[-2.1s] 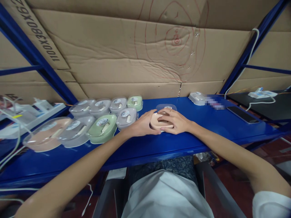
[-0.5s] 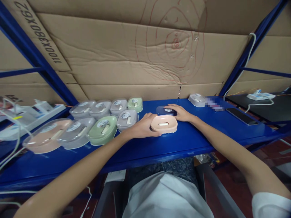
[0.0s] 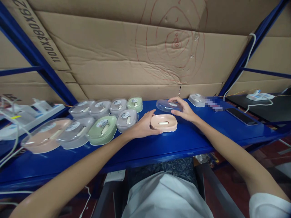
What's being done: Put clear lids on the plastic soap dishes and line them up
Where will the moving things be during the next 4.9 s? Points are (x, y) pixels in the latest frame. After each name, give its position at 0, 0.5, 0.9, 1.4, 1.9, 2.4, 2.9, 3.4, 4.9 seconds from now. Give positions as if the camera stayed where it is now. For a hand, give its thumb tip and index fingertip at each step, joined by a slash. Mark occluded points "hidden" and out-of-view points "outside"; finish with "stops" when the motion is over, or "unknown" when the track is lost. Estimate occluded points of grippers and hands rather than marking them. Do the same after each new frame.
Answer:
peach soap dish: (164, 124) (163, 123) (163, 123) (163, 123) (163, 123) (163, 122) (167, 116) (181, 103) (187, 102)
clear lid with sticker: (168, 106) (163, 118) (162, 119) (163, 120) (163, 120) (163, 119) (167, 113) (181, 100) (187, 99)
right hand: (170, 113)/(168, 103) (165, 127)/(163, 114) (164, 129)/(161, 116) (164, 129)/(162, 117) (162, 132)/(157, 115) (164, 131)/(158, 112) (171, 122)/(167, 110) (179, 106)/(186, 100) (174, 101)/(179, 95)

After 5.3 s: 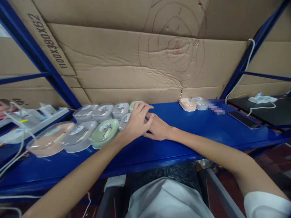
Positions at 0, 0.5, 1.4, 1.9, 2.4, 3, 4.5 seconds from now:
grey slotted soap dish tray: (126, 122) (149, 126) (158, 124) (158, 123) (159, 123) (160, 125) (161, 125)
clear lid with sticker: (126, 119) (148, 121) (159, 120) (159, 120) (160, 121) (161, 119) (167, 111)
left hand: (152, 114)/(155, 110) (153, 114)/(155, 108) (160, 133)/(158, 115) (161, 135)/(158, 113) (161, 135)/(158, 111) (161, 135)/(154, 108) (161, 136)/(161, 117)
right hand: (140, 134)/(135, 122) (147, 138)/(146, 124) (158, 130)/(157, 116) (157, 131)/(158, 117) (157, 131)/(157, 117) (160, 123)/(161, 113) (167, 111)/(165, 106)

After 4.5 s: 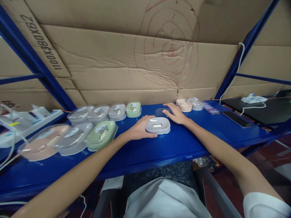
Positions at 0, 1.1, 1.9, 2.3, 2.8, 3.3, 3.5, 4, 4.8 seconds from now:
grey slotted soap dish tray: (158, 126) (156, 125) (157, 124) (157, 123) (162, 111) (167, 105) (168, 105) (168, 105) (161, 112)
white soap dish base: hidden hidden hidden (160, 132) (157, 126) stops
left hand: (157, 136)/(157, 118) (156, 135)/(156, 122) (157, 136)/(156, 118) (157, 135)/(153, 112) stops
right hand: (163, 112)/(161, 107) (156, 134)/(153, 119) (156, 134)/(153, 120) (156, 131)/(154, 118) (163, 111)/(162, 109) (176, 95)/(164, 101) (177, 95)/(165, 100) (176, 95)/(165, 100) (164, 109)/(162, 110)

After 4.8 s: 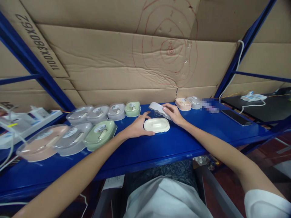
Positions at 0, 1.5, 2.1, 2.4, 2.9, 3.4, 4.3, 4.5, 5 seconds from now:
grey slotted soap dish tray: (161, 111) (155, 124) stops
clear lid with sticker: (163, 111) (163, 111) (163, 111) (163, 111) (163, 111) (164, 111) (156, 120) stops
left hand: (155, 134)/(153, 112) (155, 134)/(153, 114) (155, 134)/(154, 115) (155, 133)/(154, 114) (155, 134)/(154, 118) (155, 134)/(154, 118) (156, 134)/(150, 110) (156, 134)/(150, 112) (155, 133)/(153, 116)
right hand: (163, 108)/(161, 110) (156, 132)/(152, 122) (156, 133)/(151, 123) (156, 132)/(150, 118) (163, 115)/(159, 109) (162, 115)/(161, 107) (156, 126)/(152, 115) (156, 128)/(151, 116) (156, 129)/(151, 117)

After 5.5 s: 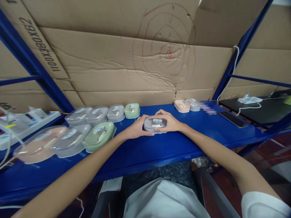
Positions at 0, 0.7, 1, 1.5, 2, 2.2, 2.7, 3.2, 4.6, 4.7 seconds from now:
grey slotted soap dish tray: (155, 125) (155, 125) (155, 125) (156, 126) (156, 126) (156, 125) (156, 126) (156, 126) (168, 109) (169, 108)
clear lid with sticker: (156, 122) (155, 122) (155, 122) (156, 123) (156, 123) (156, 122) (156, 123) (156, 122) (168, 106) (169, 105)
left hand: (154, 135)/(152, 120) (154, 135)/(152, 117) (154, 134)/(154, 116) (155, 135)/(152, 115) (154, 135)/(152, 115) (155, 135)/(153, 115) (155, 134)/(155, 115) (155, 133)/(154, 115) (152, 125)/(151, 118) (152, 125)/(151, 118)
right hand: (155, 132)/(149, 119) (155, 132)/(149, 119) (155, 129)/(150, 118) (156, 119)/(151, 117) (156, 118)/(153, 116) (156, 118)/(154, 118) (156, 119)/(156, 119) (157, 117)/(155, 115) (167, 113)/(170, 105) (167, 113)/(171, 105)

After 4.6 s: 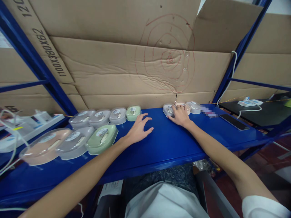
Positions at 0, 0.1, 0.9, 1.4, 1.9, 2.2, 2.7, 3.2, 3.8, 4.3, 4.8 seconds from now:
green soap dish: (133, 114) (133, 114) (133, 113) (134, 113) (135, 114) (139, 115) (146, 119) (153, 122) (156, 128) stops
clear lid with sticker: (133, 111) (133, 111) (133, 110) (134, 110) (135, 111) (139, 112) (146, 116) (153, 119) (156, 124) (156, 125) (159, 116)
left hand: (153, 128)/(153, 120) (153, 128)/(153, 120) (148, 125)/(145, 114) (146, 124)/(140, 113) (147, 125)/(141, 112) (150, 125)/(145, 112) (157, 129)/(158, 116) (154, 125)/(155, 115) (155, 137)/(155, 119) (157, 139)/(156, 121) (157, 139)/(150, 110)
right hand: (168, 116)/(171, 108) (168, 116)/(172, 107) (169, 115)/(172, 106) (169, 115)/(173, 105) (159, 121)/(161, 107) (156, 127)/(154, 113) (155, 130)/(152, 115) (155, 128)/(155, 117) (157, 136)/(154, 119) (156, 138)/(153, 122) (160, 123)/(158, 114)

